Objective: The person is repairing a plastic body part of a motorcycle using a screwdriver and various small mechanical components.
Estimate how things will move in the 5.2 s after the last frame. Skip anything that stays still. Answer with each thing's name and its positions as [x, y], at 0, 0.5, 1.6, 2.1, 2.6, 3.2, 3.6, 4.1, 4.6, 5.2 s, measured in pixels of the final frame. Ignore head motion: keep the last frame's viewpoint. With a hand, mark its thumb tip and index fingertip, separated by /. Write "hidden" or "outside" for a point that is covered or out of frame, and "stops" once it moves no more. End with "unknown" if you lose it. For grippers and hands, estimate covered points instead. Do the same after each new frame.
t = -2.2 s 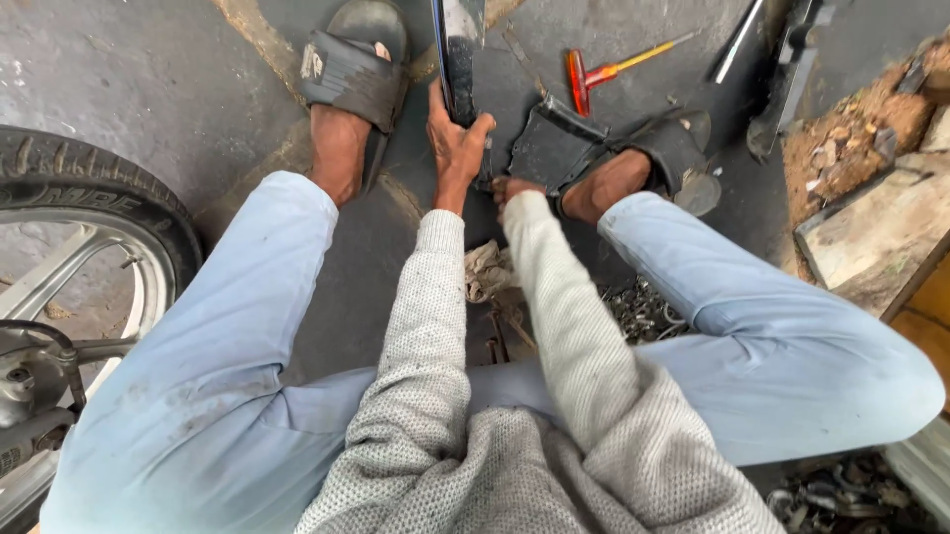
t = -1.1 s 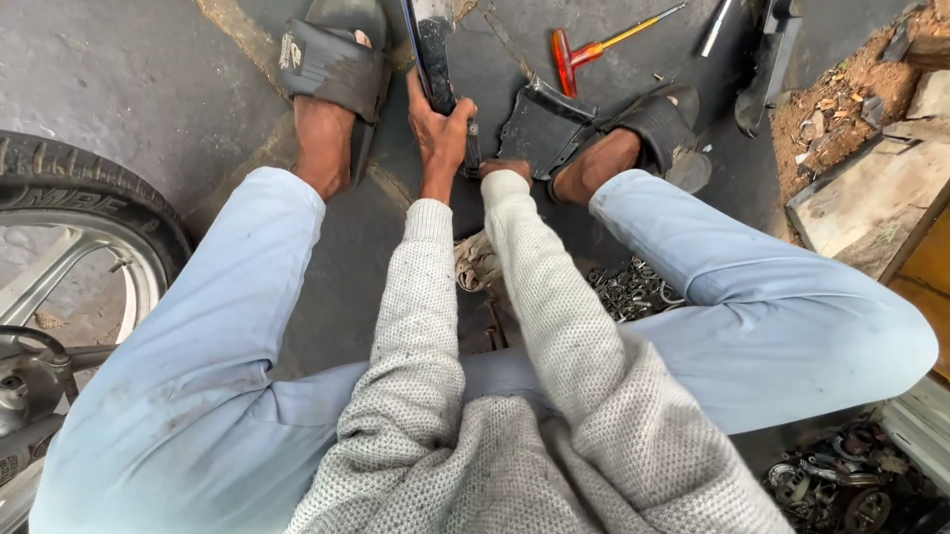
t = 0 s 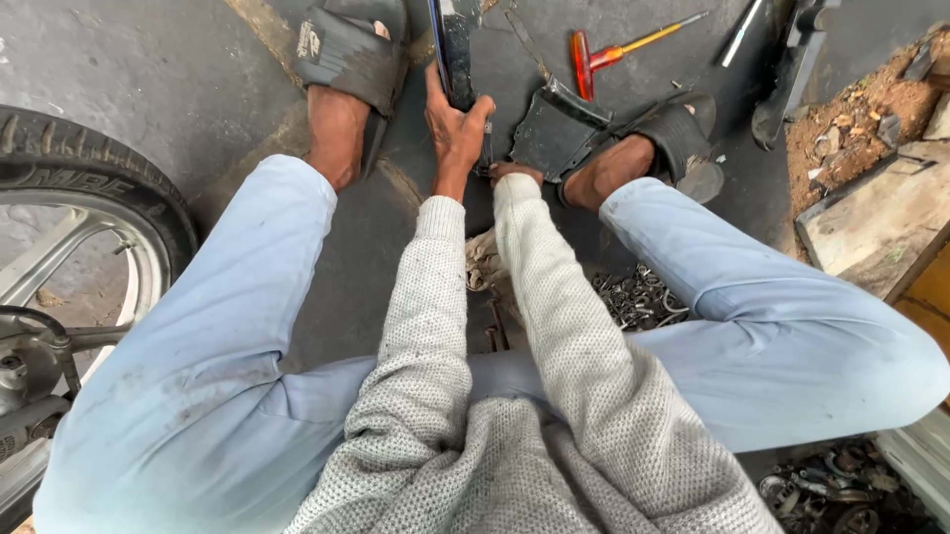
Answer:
long dark green plastic side panel with blue stripe: [456, 30] [453, 26] [463, 58] outside outside outside outside outside stops
left hand: [486, 97]/[452, 53] [485, 97]/[453, 53] [494, 108]/[453, 61] [495, 94]/[462, 59] [508, 100]/[485, 71] [513, 109]/[487, 78] [514, 91]/[486, 64] [527, 8]/outside [529, 7]/outside [523, 3]/outside
right hand: [498, 185]/[495, 178] [508, 191]/[507, 182] [487, 194]/[491, 182] [492, 184]/[494, 184] [491, 184]/[490, 181] [496, 170]/[504, 168] [514, 150]/[516, 143] [529, 125]/[531, 105] [518, 103]/[526, 91] [515, 112]/[508, 102]

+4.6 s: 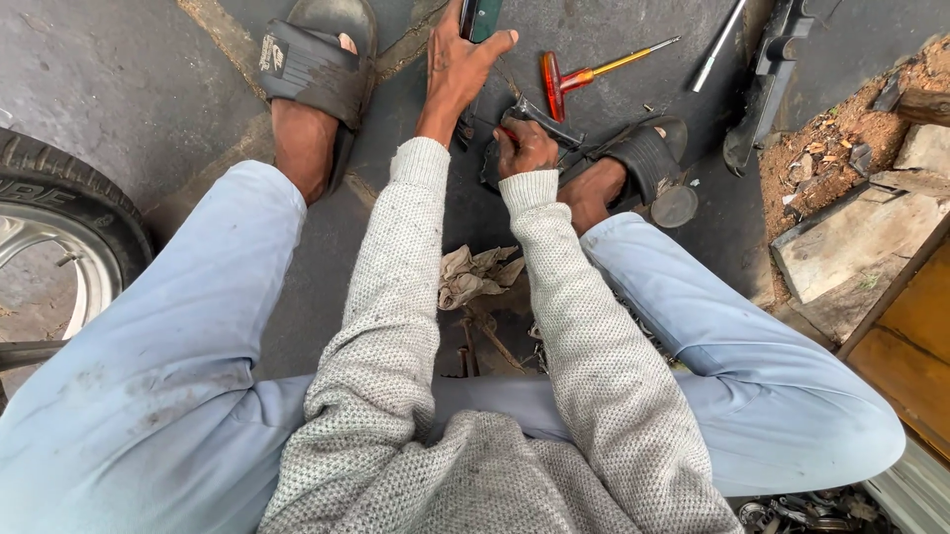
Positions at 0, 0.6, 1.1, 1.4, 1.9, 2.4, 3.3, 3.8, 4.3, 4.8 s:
long dark green plastic side panel with blue stripe: [481, 18] [475, 16] [482, 21] [483, 26] [526, 19] [574, 22] [565, 4] outside [594, 6] [590, 17]
red T-handle screwdriver with yellow shaft: [582, 76] [582, 76] [582, 76] [582, 76] [582, 76] [578, 95] [539, 158] [508, 208] [500, 198] [500, 199]
small pink-red handled screwdriver: hidden hidden hidden hidden hidden [501, 190] [501, 190] [501, 190] [488, 144] hidden
left hand: [511, 40]/[481, 5] [505, 36]/[483, 10] [497, 95]/[471, 37] [478, 131]/[455, 107] [467, 143]/[454, 98] [467, 139]/[459, 107] [474, 126]/[462, 84] [464, 125]/[462, 92] [465, 132]/[464, 96] [463, 140]/[464, 101]
right hand: [499, 131]/[507, 120] [496, 140]/[489, 129] [498, 145]/[490, 131] [496, 147]/[491, 133] [500, 148]/[495, 133] [542, 106]/[573, 87] [693, 137]/[690, 101] [541, 202]/[530, 173] [535, 188]/[525, 157] [539, 187]/[526, 157]

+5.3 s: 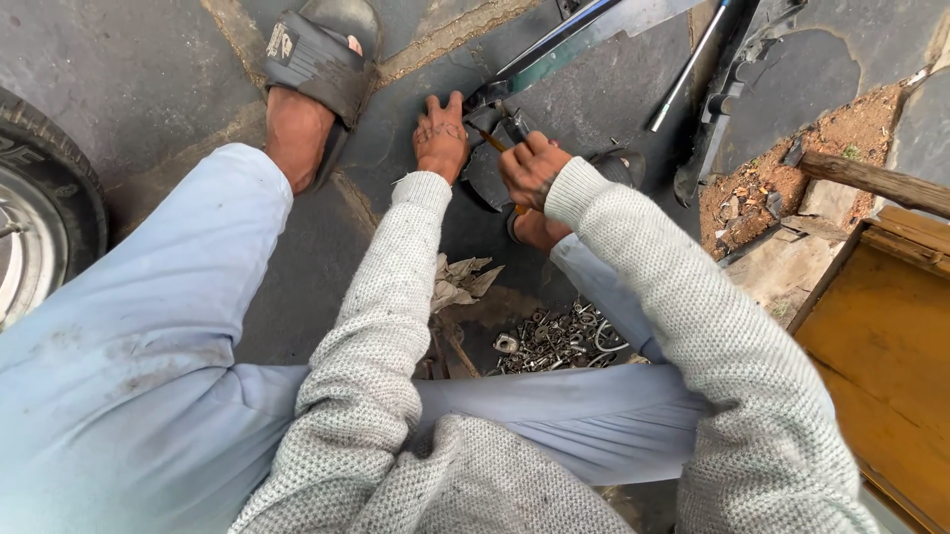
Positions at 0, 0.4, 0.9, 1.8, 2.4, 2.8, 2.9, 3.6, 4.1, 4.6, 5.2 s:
long dark green plastic side panel with blue stripe: [586, 25] [577, 26] [572, 36] [515, 60] [485, 95] [490, 98] [493, 94] [527, 83] [551, 73] [588, 60] [629, 56]
red T-handle screwdriver with yellow shaft: [503, 151] [500, 137] [481, 172] [473, 257] [485, 245] stops
small pink-red handled screwdriver: hidden hidden hidden [446, 156] [480, 161] [504, 165] [523, 155] [476, 145] [474, 142] hidden hidden
right hand: [523, 174]/[523, 156] [507, 173]/[508, 151] [474, 209]/[473, 181] [470, 252]/[472, 247] [448, 195]/[440, 185] [505, 178]/[510, 165] [519, 163]/[531, 157] [484, 158]/[488, 145] [485, 157]/[483, 141] [492, 163]/[492, 150] [473, 170]/[476, 170]

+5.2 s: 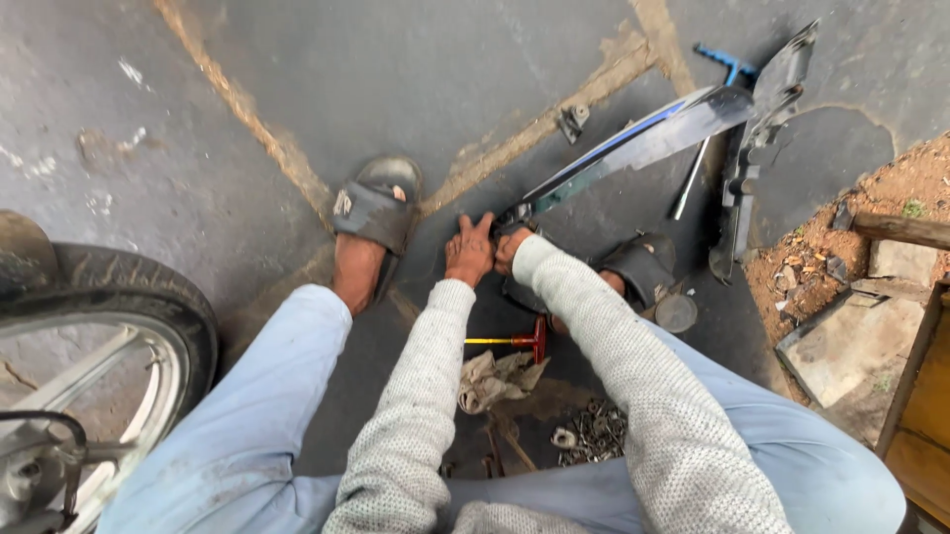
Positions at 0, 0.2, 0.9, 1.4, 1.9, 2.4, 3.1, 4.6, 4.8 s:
long dark green plastic side panel with blue stripe: [631, 148] [633, 145] [634, 166] [626, 201] [630, 190] [634, 190] [635, 192] [629, 188] [628, 189]

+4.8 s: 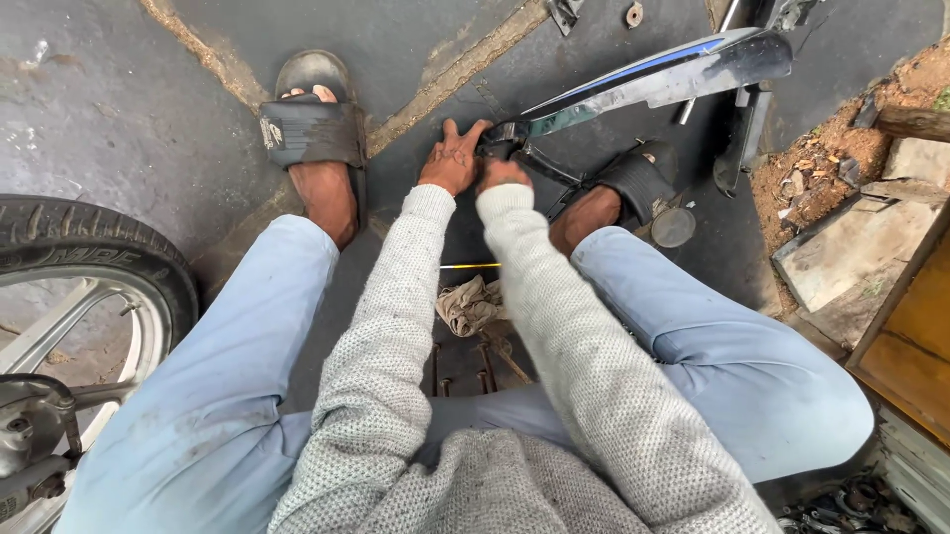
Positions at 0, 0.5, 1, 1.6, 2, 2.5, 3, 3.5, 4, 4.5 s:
long dark green plastic side panel with blue stripe: [646, 85] [648, 86] [652, 75] [643, 83] [647, 72] [649, 94] [620, 37] [342, 30] [368, 83] [398, 101]
small pink-red handled screwdriver: hidden hidden hidden hidden [491, 156] [490, 155] [488, 154] [485, 174] [482, 194] [479, 213]
left hand: [474, 162]/[488, 125] [473, 158]/[488, 124] [472, 158]/[492, 127] [471, 157]/[491, 127] [473, 152]/[486, 112] [610, 104]/[611, 43] [568, 92]/[559, 27] [402, 69]/[377, 42] [416, 120]/[379, 93] [426, 111]/[376, 90]
right hand: [490, 169]/[493, 165] [487, 167]/[490, 159] [495, 174]/[498, 169] [491, 188]/[496, 177] [487, 172]/[490, 158] [474, 151]/[462, 152] [493, 164]/[491, 153] outside/[933, 25] [509, 175]/[504, 180] [481, 218]/[479, 201]

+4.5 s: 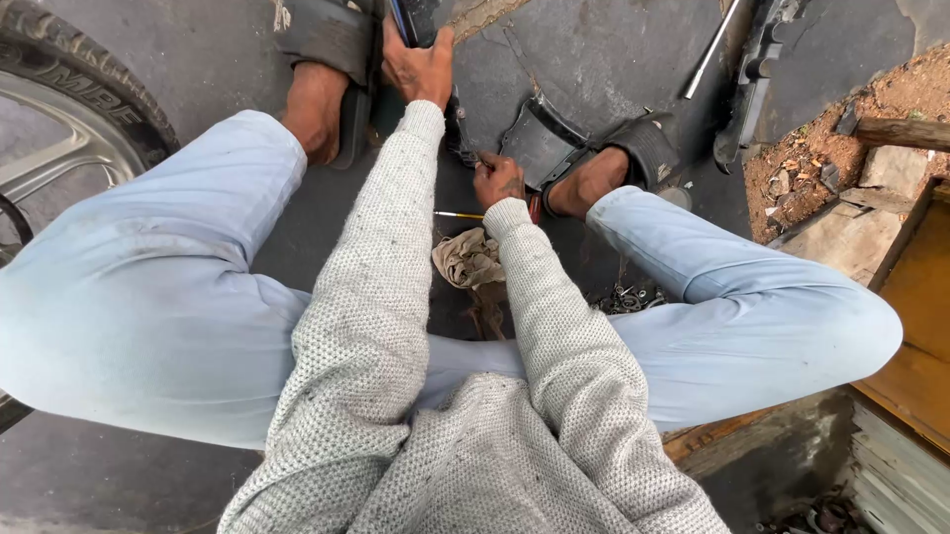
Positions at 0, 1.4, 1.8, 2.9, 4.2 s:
long dark green plastic side panel with blue stripe: [419, 21] outside outside outside [420, 1]
left hand: [444, 32]/[399, 8] [462, 33]/[429, 7] [467, 37]/[438, 14] [457, 55]/[435, 39] [452, 65]/[426, 47]
right hand: [483, 164]/[482, 151] [475, 174]/[480, 161] [474, 165]/[475, 156] [478, 181]/[480, 161] [486, 204]/[477, 191]

